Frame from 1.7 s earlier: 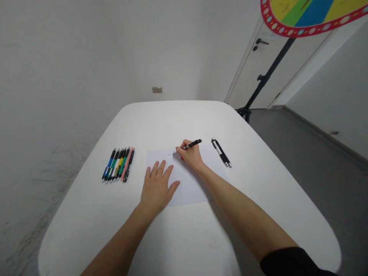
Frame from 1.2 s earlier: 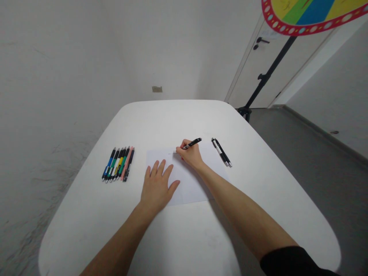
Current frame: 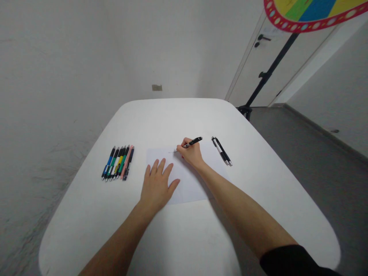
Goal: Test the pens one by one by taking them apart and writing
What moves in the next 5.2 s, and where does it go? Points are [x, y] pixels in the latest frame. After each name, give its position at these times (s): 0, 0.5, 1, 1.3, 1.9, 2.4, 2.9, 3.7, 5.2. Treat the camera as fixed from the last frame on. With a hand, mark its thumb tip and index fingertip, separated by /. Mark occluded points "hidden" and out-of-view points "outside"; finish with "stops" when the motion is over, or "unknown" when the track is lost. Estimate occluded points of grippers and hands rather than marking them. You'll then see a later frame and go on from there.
black click pen: [190, 144] [190, 144] [192, 143] [205, 142] [218, 152] [223, 159] [216, 146] [218, 150] [220, 152]
dark navy pen (barrel): [129, 164] [129, 164] [129, 164] [129, 164] [129, 164] [129, 164] [129, 164] [129, 164] [144, 160]
small silver pen tip cone: hidden hidden hidden hidden hidden hidden hidden [133, 147] [152, 145]
right hand: [179, 148]/[183, 149] [179, 147]/[182, 149] [181, 146]/[186, 148] [193, 134]/[195, 144] [220, 143]/[220, 145] [249, 145]/[231, 159] [211, 148]/[211, 144] [217, 149]/[215, 148] [193, 163]/[193, 164]

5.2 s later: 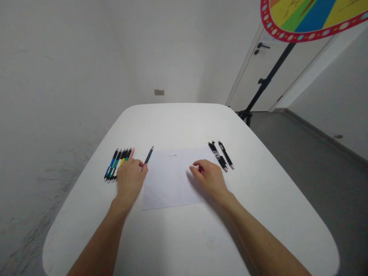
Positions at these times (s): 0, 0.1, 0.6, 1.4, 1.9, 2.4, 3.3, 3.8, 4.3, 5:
dark navy pen (barrel): [145, 163] [158, 163] [179, 170] [191, 169] [192, 170] [193, 169] [192, 170] [193, 169] [195, 169] [197, 167]
small silver pen tip cone: [152, 148] [166, 147] [166, 159] [173, 175] stops
left hand: [145, 164]/[144, 169] [157, 166]/[157, 169] [172, 173]/[170, 164] [174, 176]/[173, 174] [173, 173]/[172, 179] [175, 175]/[173, 175] [171, 172]/[174, 176] [172, 174]/[173, 174] [174, 174]/[175, 178] [172, 173]/[173, 177]
right hand: [192, 166]/[191, 167] [184, 171]/[183, 168] [181, 173]/[176, 173] [187, 167]/[186, 170] [185, 169]/[184, 169] stops

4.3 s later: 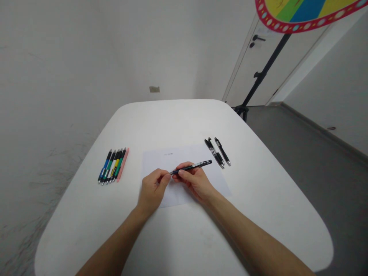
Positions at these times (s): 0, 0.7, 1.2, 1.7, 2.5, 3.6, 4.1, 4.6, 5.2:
dark navy pen (barrel): [190, 168] [192, 166] [193, 164] [193, 164] [196, 166] [201, 162] [201, 163] [200, 163] [196, 165]
small silver pen tip cone: [170, 174] [168, 173] [169, 173] [168, 172] [173, 177] [167, 171] [165, 171] [163, 171] hidden
left hand: [168, 175]/[171, 178] [166, 173]/[168, 177] [168, 174]/[167, 172] [167, 174]/[166, 172] [171, 177]/[172, 178] [165, 173]/[165, 172] [159, 172]/[163, 174] [160, 171]/[165, 168] [172, 177]/[174, 178]
right hand: [178, 172]/[179, 169] [181, 170]/[181, 167] [183, 166]/[185, 166] [184, 166]/[185, 165] [175, 176]/[186, 169] [182, 170]/[192, 164] [182, 170]/[192, 164] [181, 170]/[190, 165] [178, 176]/[186, 168]

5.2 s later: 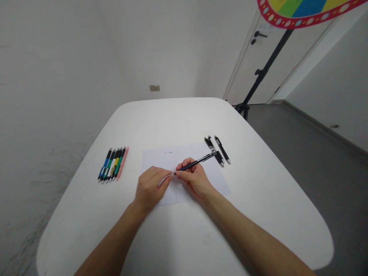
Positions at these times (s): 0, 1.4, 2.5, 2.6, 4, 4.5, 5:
left hand: [171, 175]/[172, 176] [167, 173]/[165, 174] [165, 171]/[167, 165] [165, 170]/[167, 166] [166, 171]/[164, 167] [165, 170]/[164, 169] [170, 170]/[170, 165]
right hand: [176, 174]/[185, 166] [182, 167]/[190, 162] [184, 164]/[192, 160] [184, 164]/[192, 160] [184, 164]/[192, 160] [183, 165]/[192, 161] [181, 166]/[189, 161]

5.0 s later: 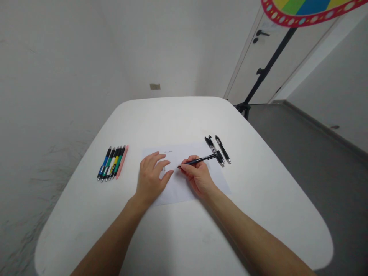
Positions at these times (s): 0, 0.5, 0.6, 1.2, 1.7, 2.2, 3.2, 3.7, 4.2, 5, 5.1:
dark navy pen (barrel): [198, 161] [196, 161] [196, 161] [203, 158] [201, 159] [202, 159] [203, 158] [203, 158] [203, 158] [206, 154] [206, 153]
thin ink refill: hidden [177, 168] [176, 168] [174, 164] [172, 166] [171, 165] [172, 167] [168, 164] [166, 165] [169, 169] [169, 169]
left hand: [170, 169]/[170, 164] [172, 169]/[173, 171] [172, 169]/[173, 170] [161, 166]/[162, 168] [164, 168]/[165, 166] [160, 167]/[164, 169] [174, 179]/[176, 181] [175, 182]/[177, 182] [173, 181]/[176, 180] [156, 168]/[159, 161] [158, 168]/[160, 162]
right hand: [181, 165]/[190, 161] [178, 169]/[186, 164] [179, 168]/[186, 163] [186, 161]/[194, 157] [184, 162]/[192, 158] [185, 162]/[193, 158] [185, 161]/[193, 158] [185, 162]/[193, 158] [186, 162]/[193, 158] [194, 153]/[192, 161] [193, 153]/[190, 160]

